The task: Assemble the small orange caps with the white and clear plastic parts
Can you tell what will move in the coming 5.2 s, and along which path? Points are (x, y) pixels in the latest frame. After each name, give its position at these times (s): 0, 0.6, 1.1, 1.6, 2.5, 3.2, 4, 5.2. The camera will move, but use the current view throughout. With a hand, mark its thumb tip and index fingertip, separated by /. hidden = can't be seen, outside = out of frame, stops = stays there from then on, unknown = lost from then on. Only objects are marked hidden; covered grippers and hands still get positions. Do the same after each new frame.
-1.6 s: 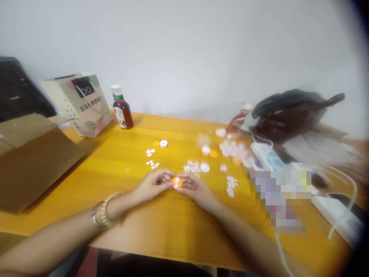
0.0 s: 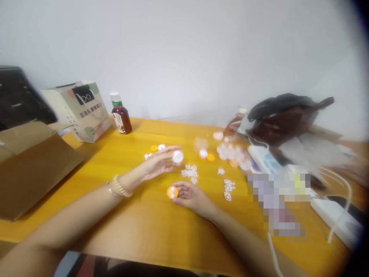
white round disc insert: (178, 157) (166, 177) (167, 182) (172, 187) (171, 192) (171, 191) (170, 193) (172, 196)
small white spoked wheel: (221, 172) (221, 172) (221, 172) (221, 172) (221, 172) (221, 172) (221, 172) (175, 187)
left hand: (175, 155)/(181, 149) (163, 178)/(168, 169) (165, 183)/(170, 176) (173, 192)/(176, 182) (171, 197)/(179, 186) (170, 199)/(179, 185) (171, 202)/(176, 191) (174, 191)/(178, 181)
right hand: (173, 202)/(172, 187) (175, 193)/(175, 182) (175, 193)/(175, 181) (173, 195)/(172, 184) (172, 199)/(173, 189) (174, 199)/(173, 188) (220, 161)/(225, 166) (176, 188)/(180, 179)

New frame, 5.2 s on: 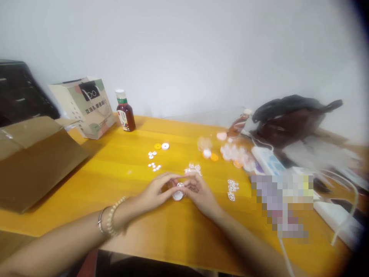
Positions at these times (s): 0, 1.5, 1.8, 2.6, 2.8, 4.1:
small white spoked wheel: (180, 185) (184, 184) (184, 184) (185, 178) (185, 179) (184, 181)
left hand: (179, 189)/(183, 179) (188, 173)/(189, 172) (188, 170)/(187, 169) (179, 180)/(181, 172) (180, 182)/(181, 174) (183, 177)/(183, 176)

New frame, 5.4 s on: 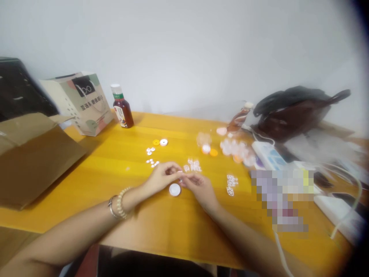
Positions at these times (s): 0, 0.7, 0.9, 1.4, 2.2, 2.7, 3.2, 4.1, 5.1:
small white spoked wheel: (187, 168) (187, 168) (187, 168) (187, 168) (170, 169) (174, 169) (181, 171) stops
left hand: (183, 173)/(182, 172) (180, 171)/(182, 169) (181, 173)/(182, 171) (181, 167)/(189, 167) (172, 170)/(172, 169) (175, 172)/(178, 165) (180, 172)/(185, 170) (179, 173)/(185, 173) (182, 171)/(184, 168)

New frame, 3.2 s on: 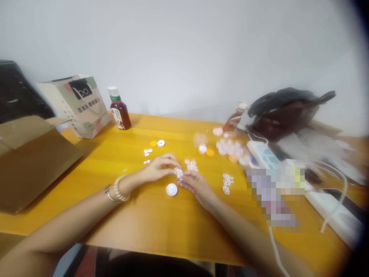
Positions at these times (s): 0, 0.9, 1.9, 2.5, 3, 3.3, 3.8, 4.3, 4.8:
small white spoked wheel: (180, 175) (178, 176) (179, 174) (178, 173) (176, 171) (172, 175) (172, 184) stops
small white spoked wheel: (180, 174) (178, 175) (179, 173) (178, 171) (176, 170) (172, 174) (172, 183) hidden hidden
small white spoked wheel: (178, 171) (177, 173) (179, 171) (178, 170) (176, 169) (172, 172) (171, 182) hidden hidden
left hand: (177, 172)/(181, 170) (176, 173)/(181, 173) (178, 171)/(181, 168) (178, 170)/(178, 170) (176, 168)/(176, 168) (172, 171)/(174, 168) (173, 184)/(175, 184) (173, 186)/(174, 188) (173, 185)/(173, 187)
right hand: (181, 176)/(183, 176) (182, 176)/(181, 176) (183, 174)/(181, 176) (180, 174)/(181, 176) (179, 179)/(183, 176) (171, 196)/(174, 182) (172, 192)/(174, 183) stops

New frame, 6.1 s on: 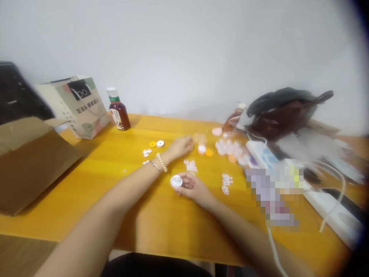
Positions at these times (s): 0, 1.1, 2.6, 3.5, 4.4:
clear plastic cover: (196, 143) (176, 176) stops
left hand: (193, 145)/(193, 143) (176, 177)/(177, 170) (174, 177)/(177, 172) (175, 179)/(178, 172) (177, 182)/(172, 175)
right hand: (175, 190)/(176, 179) (175, 186)/(174, 182) (175, 189)/(174, 189) (173, 190)/(173, 188) (173, 190)/(172, 185)

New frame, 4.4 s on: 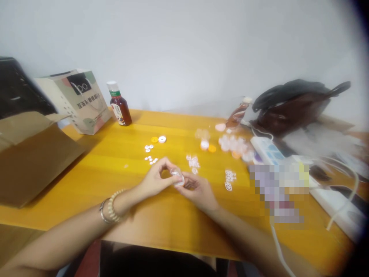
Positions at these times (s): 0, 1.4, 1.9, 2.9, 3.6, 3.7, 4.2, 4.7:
left hand: (179, 178)/(174, 171) (179, 177)/(176, 169) (176, 175)/(178, 166) (175, 174)/(177, 168) (175, 171)/(179, 161) (175, 172)/(178, 166) (176, 171)/(176, 168) (175, 172)/(175, 168)

